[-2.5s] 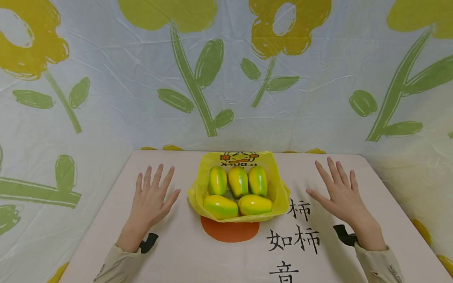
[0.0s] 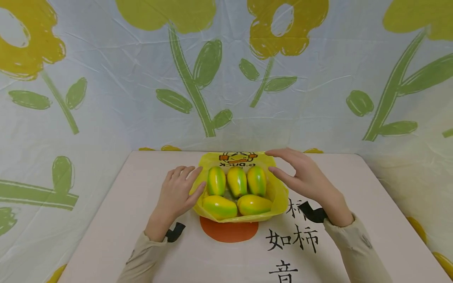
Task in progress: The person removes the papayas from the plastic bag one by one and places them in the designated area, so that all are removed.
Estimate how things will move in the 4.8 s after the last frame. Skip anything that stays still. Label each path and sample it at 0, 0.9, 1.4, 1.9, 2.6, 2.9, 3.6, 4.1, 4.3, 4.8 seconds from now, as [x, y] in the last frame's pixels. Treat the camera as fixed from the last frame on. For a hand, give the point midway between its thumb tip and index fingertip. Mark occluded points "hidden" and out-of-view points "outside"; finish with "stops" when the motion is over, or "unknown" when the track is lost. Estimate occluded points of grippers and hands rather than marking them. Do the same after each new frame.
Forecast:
yellow-green papaya: [254, 205] [254, 205] [254, 205] [254, 205] [254, 205] [253, 206] [253, 206] [251, 204] [250, 202] [248, 193]
right hand: [270, 164] [239, 162] [230, 170] [235, 184] [242, 203] [243, 206] [246, 210] [244, 205] [243, 199] [242, 188]

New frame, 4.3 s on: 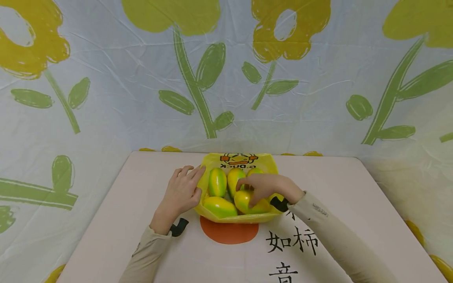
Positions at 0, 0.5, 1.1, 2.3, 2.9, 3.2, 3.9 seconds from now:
yellow-green papaya: [251, 203] [250, 194] [257, 184] [295, 167] [305, 160] [307, 161] [303, 173]
right hand: [244, 201] [244, 190] [259, 178] [305, 161] [316, 151] [318, 155] [311, 164]

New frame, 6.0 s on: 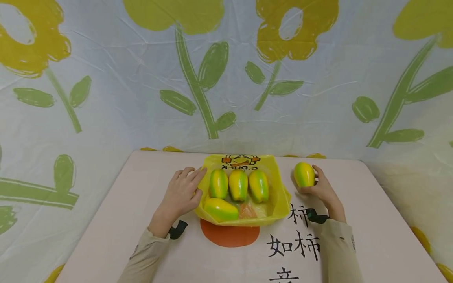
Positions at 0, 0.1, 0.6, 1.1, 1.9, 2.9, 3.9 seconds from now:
right hand: [309, 178] [310, 178] [307, 177] [307, 176] [311, 168] [304, 157] [244, 170]

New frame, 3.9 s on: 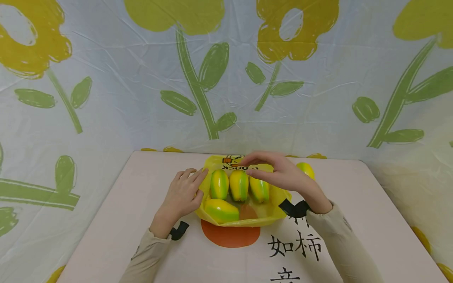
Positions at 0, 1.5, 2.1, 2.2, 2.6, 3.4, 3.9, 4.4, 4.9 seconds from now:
yellow-green papaya: [222, 210] [222, 210] [221, 211] [221, 211] [221, 211] [221, 212] [222, 213] [223, 210] [231, 196]
right hand: [245, 170] [224, 210] [223, 211] [223, 212] [222, 212] [222, 213] [222, 213] [225, 209] [232, 199]

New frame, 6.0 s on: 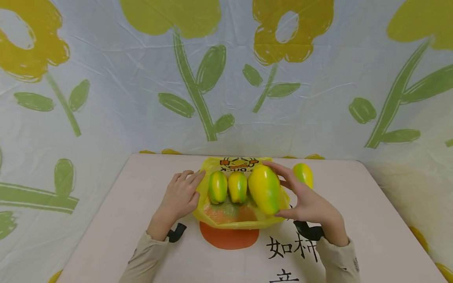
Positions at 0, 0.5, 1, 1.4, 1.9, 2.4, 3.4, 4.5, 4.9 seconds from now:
yellow-green papaya: [265, 189] [286, 179] [304, 170] [313, 167] [323, 169] [329, 174] [325, 182] stops
right hand: [273, 190] [295, 182] [311, 173] [320, 172] [327, 172] [333, 175] [328, 184] [327, 182] [328, 180]

